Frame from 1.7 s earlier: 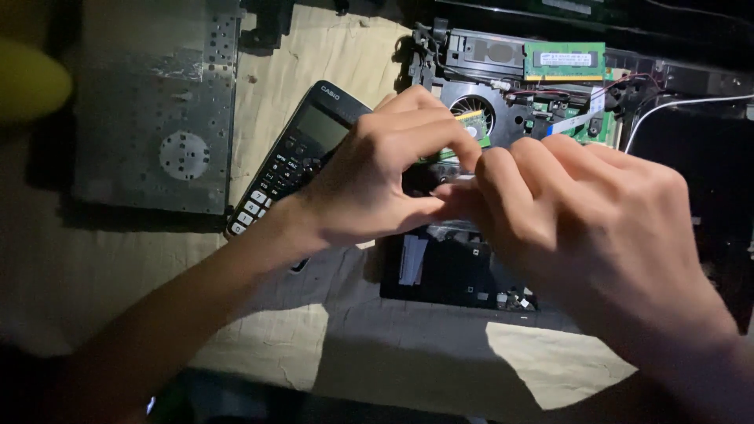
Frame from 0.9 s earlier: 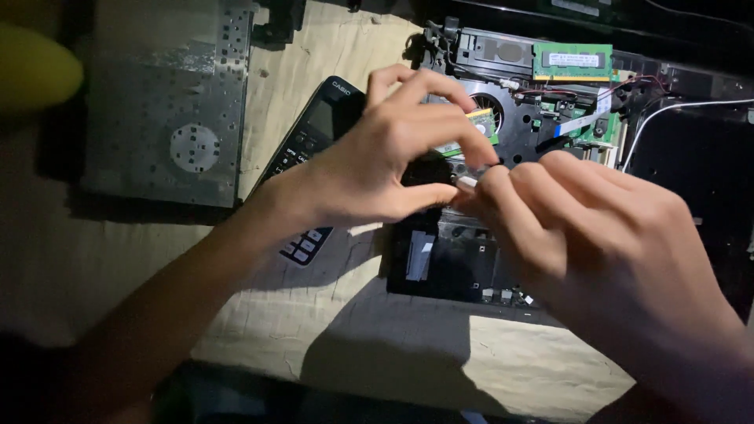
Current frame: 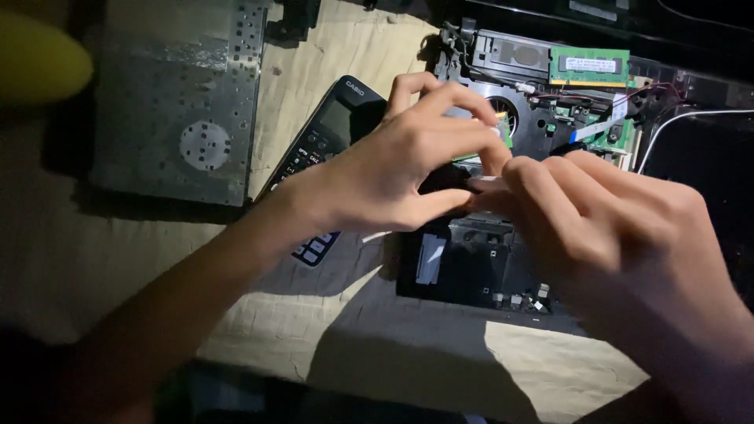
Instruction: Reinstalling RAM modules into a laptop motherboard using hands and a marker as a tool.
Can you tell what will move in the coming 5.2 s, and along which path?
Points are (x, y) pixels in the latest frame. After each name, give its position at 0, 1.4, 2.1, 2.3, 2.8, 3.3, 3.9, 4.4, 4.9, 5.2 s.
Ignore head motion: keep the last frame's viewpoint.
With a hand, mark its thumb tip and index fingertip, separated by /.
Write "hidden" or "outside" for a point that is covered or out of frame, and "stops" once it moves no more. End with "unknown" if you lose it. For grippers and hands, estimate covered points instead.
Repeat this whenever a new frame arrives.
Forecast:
white pen-shaped screwdriver: (485, 183) hidden hidden hidden hidden hidden hidden (502, 196) (486, 190) hidden
left hand: (476, 199)/(488, 180) (356, 132)/(468, 87) (375, 117)/(402, 51) (375, 110)/(407, 56) (353, 108)/(411, 78) (361, 99)/(390, 61) (464, 215)/(460, 151) (496, 190)/(491, 174) (483, 197)/(497, 178) (492, 196)/(490, 175)
right hand: (489, 183)/(533, 206) (476, 178)/(501, 204) (488, 190)/(481, 169) (504, 213)/(465, 192) (489, 178)/(499, 195) (490, 182)/(473, 189) (459, 129)/(503, 111) (486, 191)/(529, 184) (498, 191)/(514, 186) (489, 169)/(538, 215)

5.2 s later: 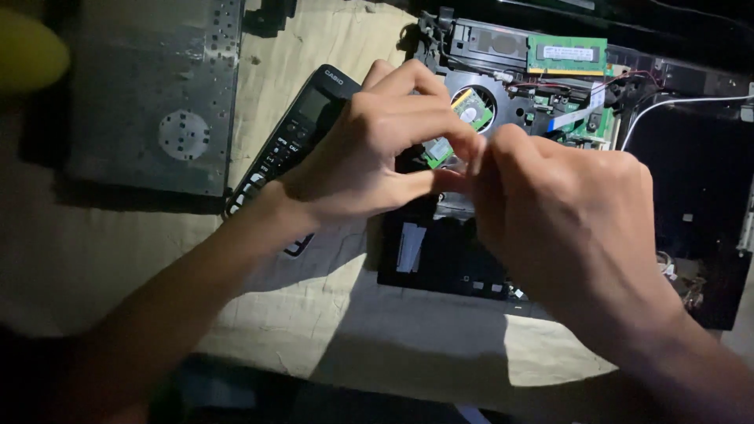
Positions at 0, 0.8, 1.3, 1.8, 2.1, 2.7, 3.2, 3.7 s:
white pen-shaped screwdriver: hidden hidden (488, 165) (518, 171) (510, 169) (490, 163) (472, 158) (491, 151)
left hand: (472, 178)/(467, 155) (411, 123)/(423, 83) (351, 67)/(349, 81) (303, 133)/(304, 137) (331, 87)/(330, 81) (333, 79)/(322, 95) (317, 90)/(329, 65) (320, 89)/(320, 57)
right hand: (466, 149)/(515, 195) (484, 167)/(484, 188) (457, 156)/(467, 173) (460, 147)/(484, 169) (482, 179)/(528, 175) (481, 203)/(462, 175) (461, 166)/(462, 180) (461, 166)/(464, 182)

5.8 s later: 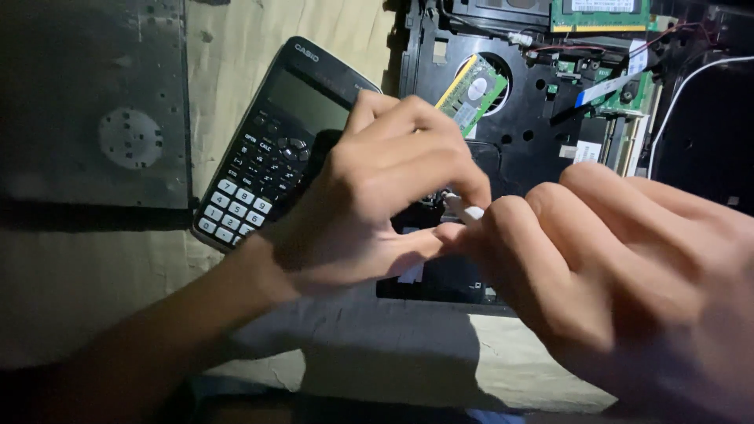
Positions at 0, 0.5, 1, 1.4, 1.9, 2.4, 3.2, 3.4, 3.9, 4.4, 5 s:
white pen-shaped screwdriver: hidden hidden (486, 215) (485, 216) (475, 212) (466, 208) (476, 211) (481, 213) (478, 207) (472, 200) hidden
left hand: (490, 215)/(475, 207) (450, 204)/(494, 213) (497, 221)/(476, 212) (457, 223)/(497, 206) (494, 207)/(474, 212) (477, 206)/(471, 192) (485, 225)/(475, 199) (494, 221)/(458, 206) (484, 221)/(480, 195) (454, 203)/(506, 120) (215, 96)/(328, 57)

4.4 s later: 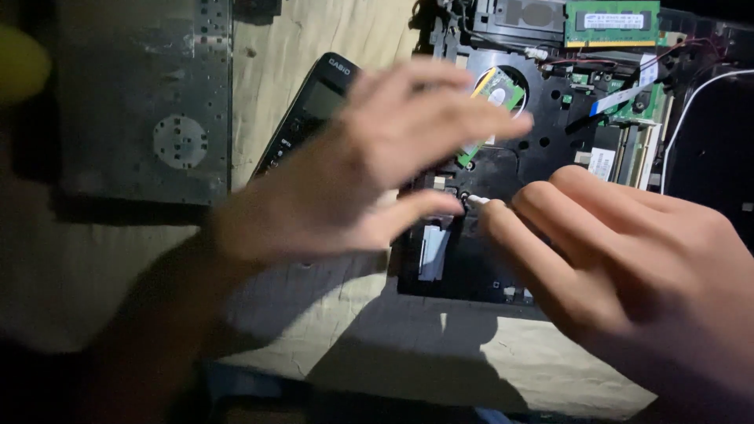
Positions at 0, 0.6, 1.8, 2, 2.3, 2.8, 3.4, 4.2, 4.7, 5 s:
white pen-shaped screwdriver: (479, 201) hidden hidden hidden hidden outside outside outside outside outside
green RAM module with round sticker: (490, 108) (490, 108) (490, 108) (490, 108) (490, 108) (530, 115) (564, 103) (655, 96) (647, 100) (672, 107)
left hand: (463, 207)/(510, 128) (254, 106)/(353, 73) (282, 108)/(349, 71) (296, 100)/(341, 62) (352, 94)/(376, 72) (540, 171)/(487, 99) (548, 120)/(551, 104) (695, 54)/(691, 49) (684, 65)/(687, 33) (666, 110)/(704, 38)
right hand: (486, 218)/(524, 237) (480, 218)/(467, 192) (485, 191)/(461, 193) (494, 194)/(493, 193) unknown

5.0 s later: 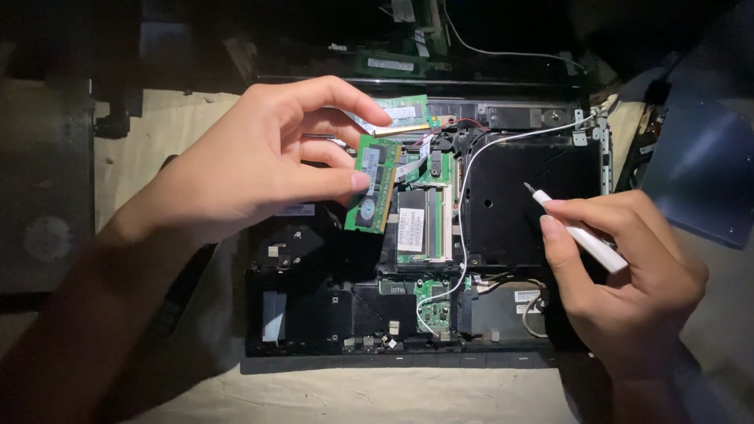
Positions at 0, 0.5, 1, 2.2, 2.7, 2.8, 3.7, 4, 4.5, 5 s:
white pen-shaped screwdriver: (580, 232) (570, 233) (567, 234) (563, 234) (561, 239) (561, 238) (565, 244) stops
green RAM module with round sticker: (373, 185) (378, 195) (372, 194) (357, 177) (409, 148) (416, 160) (416, 225) (422, 224) stops
left hand: (367, 188)/(385, 133) (373, 196)/(386, 134) (368, 190)/(384, 134) (354, 179)/(369, 123) (395, 198)/(402, 163) (399, 212)/(403, 185) (404, 216)/(405, 185) (413, 208)/(413, 177) (398, 210)/(408, 175) (408, 207)/(408, 177)
right hand: (547, 212)/(552, 209) (541, 212)/(543, 209) (537, 213)/(542, 210) (534, 215)/(537, 212) (539, 219)/(537, 218) (540, 220)/(535, 218) (540, 224)/(537, 226) (541, 223)/(538, 227) (539, 224)/(539, 226) (536, 222)/(534, 222)

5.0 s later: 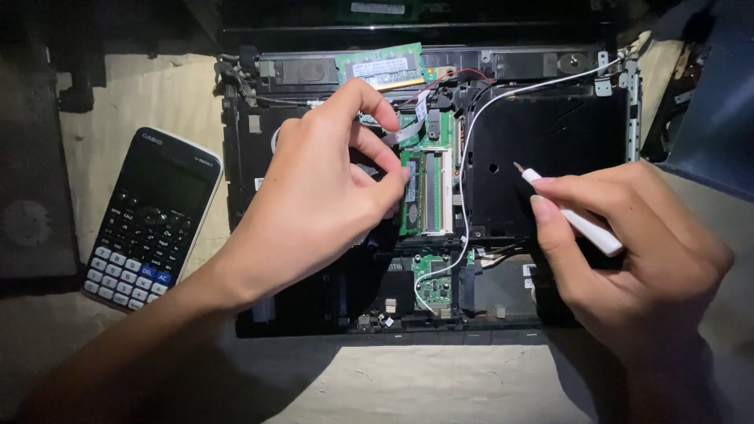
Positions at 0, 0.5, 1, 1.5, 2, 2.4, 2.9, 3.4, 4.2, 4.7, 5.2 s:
white pen-shaped screwdriver: (573, 212) (570, 214) (565, 215) stops
left hand: (396, 174)/(395, 139) (395, 178)/(393, 143) (380, 182)/(381, 151) (380, 176)/(385, 151) (397, 177)/(389, 154) (391, 177)/(393, 163) (406, 177)/(398, 154) (423, 251)/(420, 207) (420, 244)/(420, 206) (424, 253)/(416, 205) (351, 117)/(365, 86)
right hand: (544, 186)/(541, 185) (541, 186)/(541, 189) (537, 187)/(534, 186) (534, 189)/(531, 185) (534, 188)/(532, 187) (534, 190)/(531, 186) (527, 199)/(526, 192) (532, 192)/(534, 186) (528, 195)/(533, 193) (534, 192)/(535, 188) (526, 198)/(531, 193)

